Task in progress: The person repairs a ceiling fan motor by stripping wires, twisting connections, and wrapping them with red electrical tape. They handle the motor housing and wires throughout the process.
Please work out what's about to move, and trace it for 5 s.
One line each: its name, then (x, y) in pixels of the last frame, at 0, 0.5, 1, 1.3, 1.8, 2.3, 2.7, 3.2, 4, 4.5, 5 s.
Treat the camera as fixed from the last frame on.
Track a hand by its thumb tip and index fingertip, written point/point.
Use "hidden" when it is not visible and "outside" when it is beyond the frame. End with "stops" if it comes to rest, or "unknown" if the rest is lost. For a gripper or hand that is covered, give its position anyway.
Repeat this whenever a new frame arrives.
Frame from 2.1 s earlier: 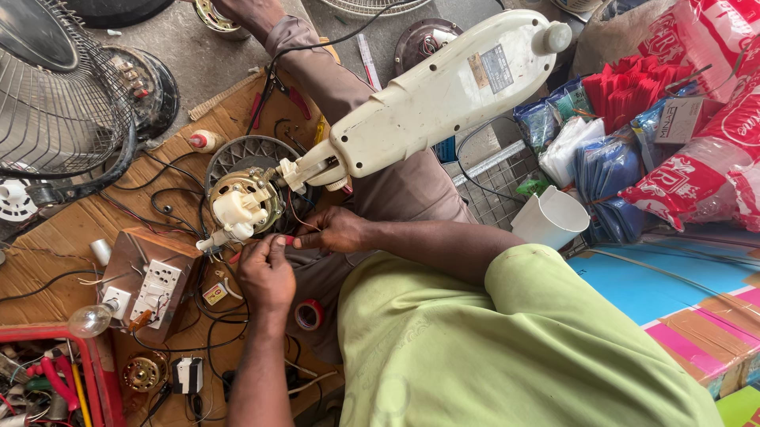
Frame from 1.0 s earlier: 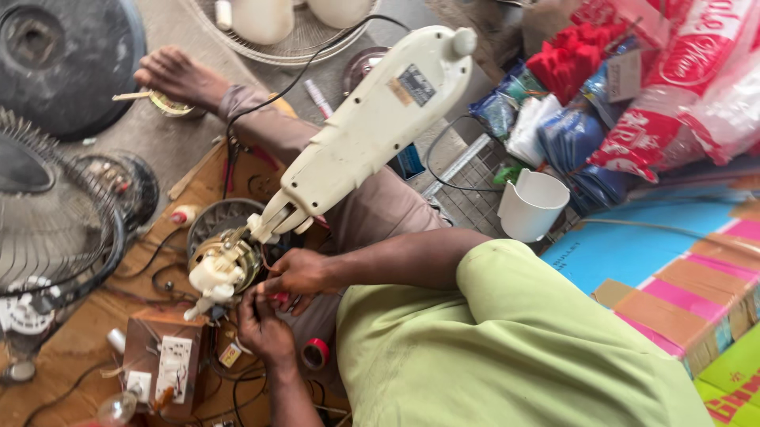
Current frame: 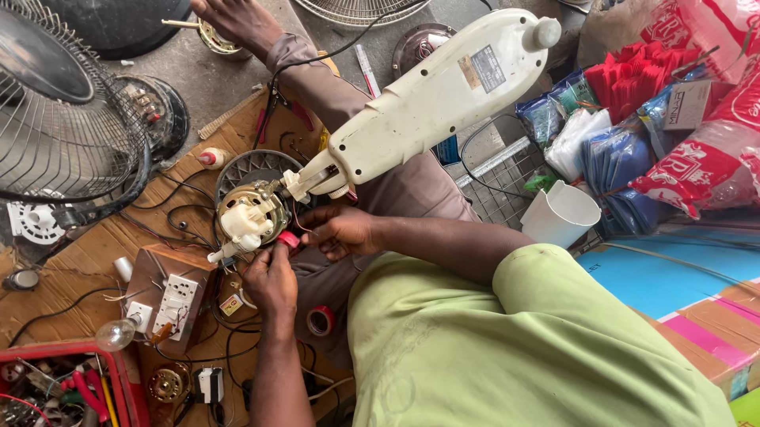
strip of red electrical tape: (287, 240) (291, 251) (296, 255) (291, 256) (296, 263) (291, 266) (294, 263) (288, 259) (285, 248) hidden hidden
left hand: (280, 242)/(283, 247) (286, 241)/(277, 235) (288, 252)/(285, 252) (283, 252)/(269, 250) (283, 266)/(282, 261) (277, 265)/(277, 265) (278, 268)/(275, 260) (285, 263)/(281, 257) (285, 251)/(279, 256) (282, 254)/(268, 263) (280, 258)/(274, 265)
right hand: (306, 239)/(296, 229) (308, 243)/(294, 230) (305, 257)/(290, 244) (299, 258)/(297, 260) (305, 264)/(307, 262) (304, 274)/(305, 272) (302, 257)/(304, 259) (275, 246)/(283, 250) (302, 260)/(286, 247) (299, 268)/(280, 251) (288, 270)/(283, 257)

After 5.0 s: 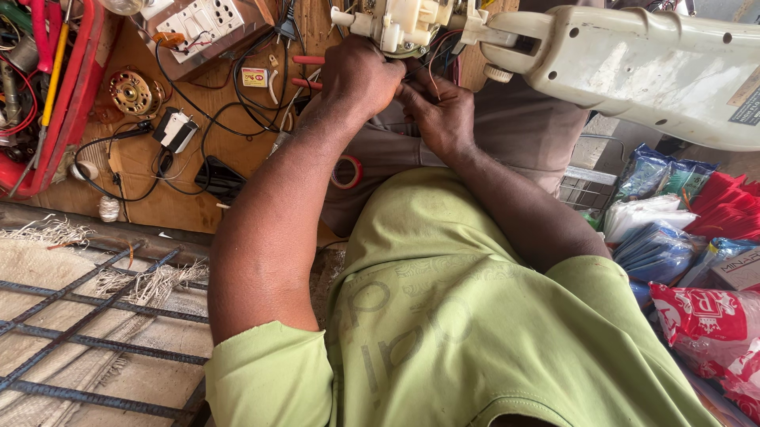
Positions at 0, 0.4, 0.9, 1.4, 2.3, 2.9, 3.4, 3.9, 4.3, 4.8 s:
strip of red electrical tape: hidden hidden (395, 81) (411, 75) (415, 91) (431, 80) (430, 51) hidden hidden hidden
left hand: (398, 66)/(381, 63) (400, 71)/(384, 66) (395, 62)/(380, 84) (423, 57)/(406, 74) (415, 77)/(414, 72) (426, 74)/(433, 66) (427, 62)/(426, 64) (415, 52)/(407, 63) (412, 38)/(414, 32) (421, 48)/(408, 50)
right hand: (399, 87)/(403, 68) (398, 91)/(398, 85) (408, 93)/(407, 87) (410, 80)/(406, 80) (416, 98)/(410, 96) (442, 57)/(442, 83) (439, 59)/(433, 75) (447, 82)/(450, 47) (438, 76)/(446, 38) (442, 69)/(448, 57)

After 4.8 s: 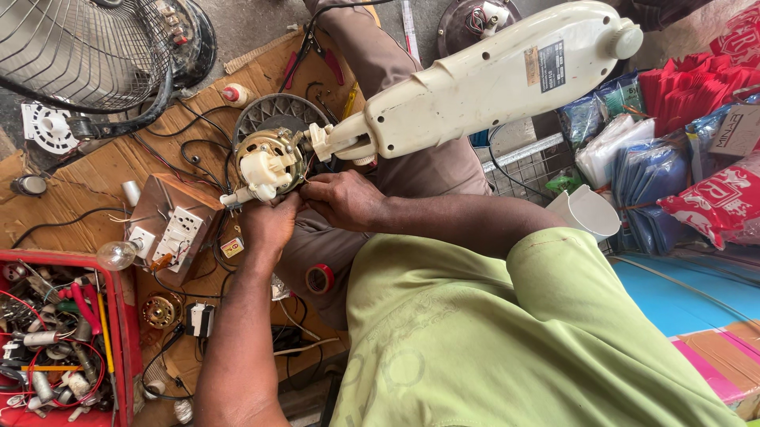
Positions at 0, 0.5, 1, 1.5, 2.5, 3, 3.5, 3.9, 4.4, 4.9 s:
strip of red electrical tape: hidden hidden hidden (292, 205) (309, 220) (298, 219) (298, 216) (294, 211) (295, 218) (301, 223)
left hand: (296, 195)/(291, 202) (288, 194)/(288, 206) (285, 195)/(284, 204) (282, 214)/(286, 201) (302, 230)/(294, 216) (292, 232)/(281, 214) (288, 226)/(287, 219) (279, 214)/(284, 211) (280, 210)/(283, 207) (286, 227)/(283, 212)
right hand: (308, 207)/(306, 197) (309, 203)/(299, 199) (305, 206)/(298, 204) (300, 203)/(290, 200) (311, 209)/(310, 212) (313, 208)/(310, 210) (310, 210)/(307, 210) (307, 207)/(309, 205) (305, 220)/(290, 219) (310, 217)/(309, 217)

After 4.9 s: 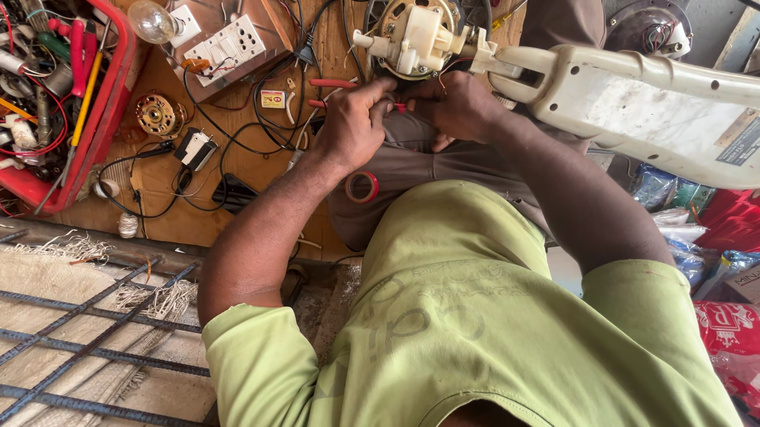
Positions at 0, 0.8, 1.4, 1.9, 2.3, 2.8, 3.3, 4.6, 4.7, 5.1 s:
left hand: (383, 100)/(393, 81) (404, 114)/(405, 99) (392, 82)/(394, 90) (393, 85)/(386, 96) (370, 112)/(394, 79) (401, 115)/(407, 89) (393, 106)/(393, 108) (413, 104)/(416, 100) stops

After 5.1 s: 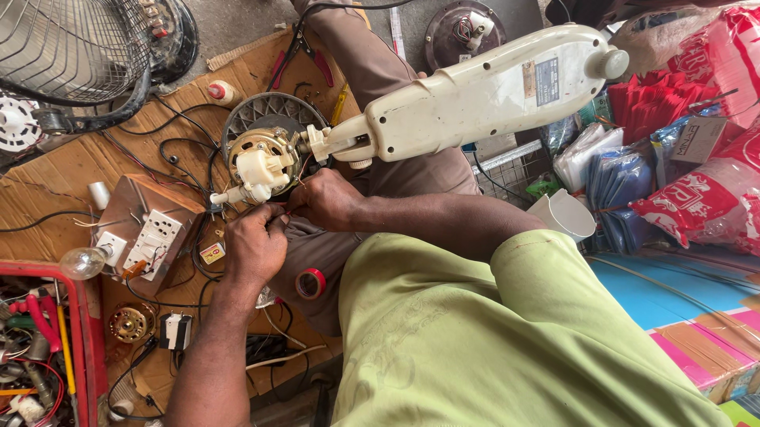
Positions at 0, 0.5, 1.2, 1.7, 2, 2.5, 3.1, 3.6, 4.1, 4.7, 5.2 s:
strip of red electrical tape: hidden hidden hidden hidden (241, 248) (235, 247) (231, 246) (235, 252) (223, 239) stops
white cable with thin coloured wires: hidden hidden hidden hidden hidden hidden hidden hidden (245, 246) (199, 259) (199, 259)
left hand: (283, 217)/(282, 212) (278, 224)/(285, 208) (276, 223)/(285, 209) (272, 228)/(272, 222) (265, 228)/(272, 216) (265, 224)/(272, 219) (262, 224)/(266, 213) (266, 222)/(268, 215) (260, 237)/(238, 211) outside outside
right hand: (295, 215)/(290, 211) (299, 211)/(290, 212) (296, 210)/(290, 211) (300, 220)/(282, 218) (280, 221)/(275, 216) (275, 218)/(270, 213) (274, 217)/(269, 212) (273, 214)/(266, 213) (349, 218)/(340, 206) (352, 201)/(342, 186) (352, 197)/(344, 183)

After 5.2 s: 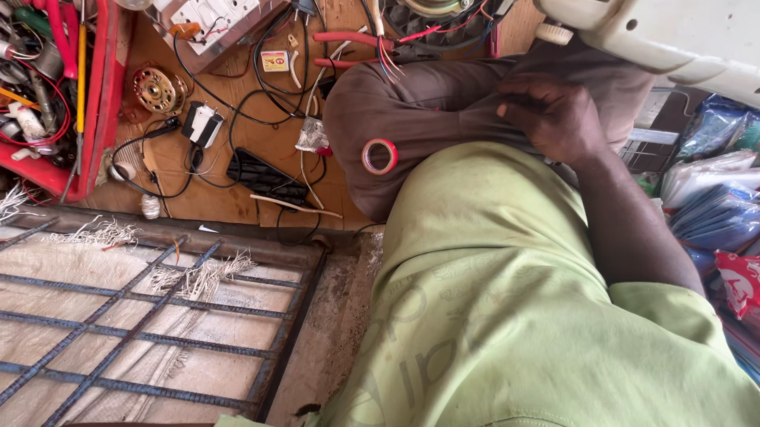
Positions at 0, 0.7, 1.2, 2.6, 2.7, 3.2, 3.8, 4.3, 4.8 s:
strip of red electrical tape: (418, 34) (418, 34) (418, 34) (418, 34) (418, 34) (418, 34) (437, 69) (442, 89) (445, 93)
white cable with thin coloured wires: (382, 47) (382, 47) (382, 47) (406, 61) (409, 67) (423, 93) (408, 89) (423, 100) (427, 104)
left hand: (110, 416)/outside (163, 338)/(120, 342) (267, 137)/(249, 125) (408, 89)/(405, 68) (412, 89)/(419, 72) (423, 74)/(429, 66) (388, 90)/(411, 68) (393, 99)/(421, 91) (400, 100)/(424, 93)
right hand: (501, 111)/(502, 88) (493, 111)/(491, 91) (481, 123)/(480, 106) (438, 94)/(432, 91) (435, 100)/(432, 94) (488, 20)/outside (483, 67)/(471, 55) (501, 51)/(478, 61) (474, 58)/(473, 58)

